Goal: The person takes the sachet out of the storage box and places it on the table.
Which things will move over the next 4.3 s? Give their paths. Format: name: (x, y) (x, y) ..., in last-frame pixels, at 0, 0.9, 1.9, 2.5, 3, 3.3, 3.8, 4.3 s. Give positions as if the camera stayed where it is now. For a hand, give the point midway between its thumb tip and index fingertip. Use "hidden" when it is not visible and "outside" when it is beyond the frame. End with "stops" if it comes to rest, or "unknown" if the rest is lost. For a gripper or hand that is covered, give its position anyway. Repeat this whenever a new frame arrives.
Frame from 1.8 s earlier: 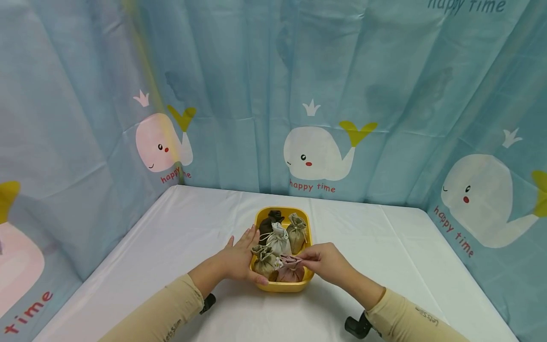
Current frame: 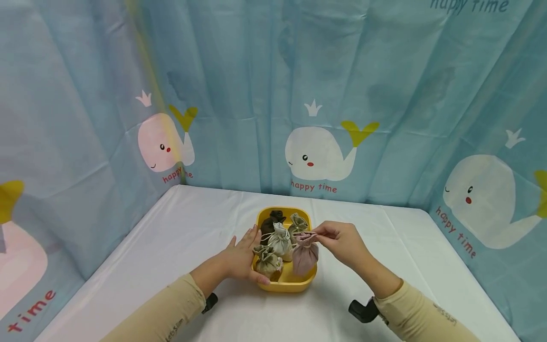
pink drawstring sachet: (305, 256) (331, 236) (346, 234) stops
right hand: (307, 238) (335, 218) (350, 221) (350, 226) (349, 225) (350, 223) (342, 217) (319, 219)

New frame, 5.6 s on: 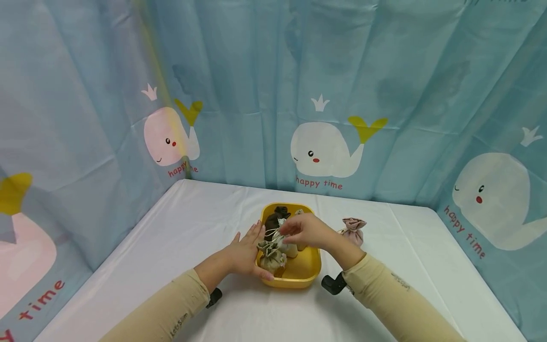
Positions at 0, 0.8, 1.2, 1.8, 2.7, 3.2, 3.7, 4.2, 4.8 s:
khaki drawstring sachet: (273, 257) (273, 257) (274, 258) (275, 254) (284, 244) (295, 234) (318, 224) (346, 223) (381, 219)
right hand: (275, 239) (265, 251) (267, 248) (270, 245) (285, 232) (299, 218) (324, 210) (356, 208) (393, 204)

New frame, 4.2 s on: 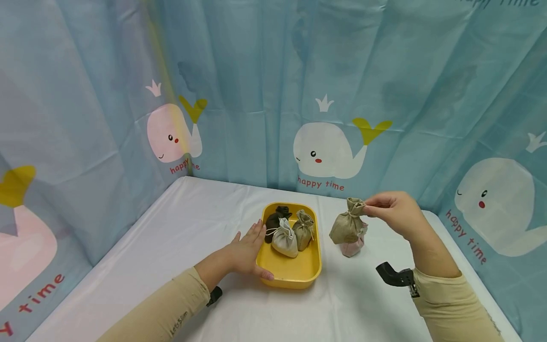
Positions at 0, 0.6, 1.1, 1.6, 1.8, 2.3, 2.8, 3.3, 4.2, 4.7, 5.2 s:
khaki drawstring sachet: (348, 224) (383, 221) (388, 221) (379, 225) (377, 223) (375, 226) (374, 230) stops
right hand: (359, 210) (396, 206) (399, 207) (387, 214) (385, 213) (382, 216) (379, 220) (379, 216) (380, 209) (360, 205) (334, 204)

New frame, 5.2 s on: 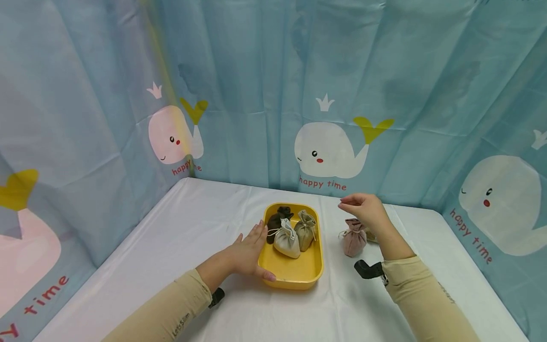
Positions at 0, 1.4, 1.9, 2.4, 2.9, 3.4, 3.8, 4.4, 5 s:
off-white drawstring sachet: (286, 240) (286, 240) (286, 240) (287, 240) (287, 241) (287, 240) (288, 240) (289, 236) (295, 232)
right hand: (335, 204) (287, 224) (283, 231) (284, 235) (291, 236) (290, 234) (288, 230) (289, 225) (296, 219)

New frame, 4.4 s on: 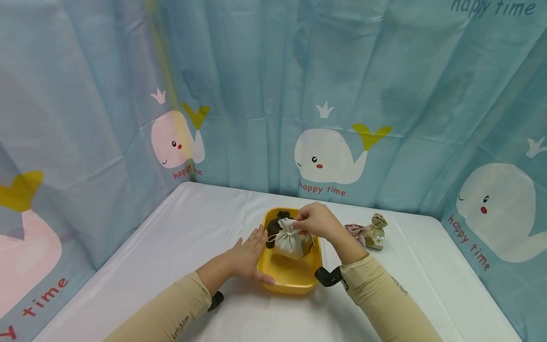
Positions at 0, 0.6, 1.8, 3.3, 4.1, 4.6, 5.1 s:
off-white drawstring sachet: (289, 239) (295, 235) (329, 227) (348, 259) stops
right hand: (289, 228) (296, 222) (336, 215) (353, 250) (352, 247) (353, 239) (342, 230)

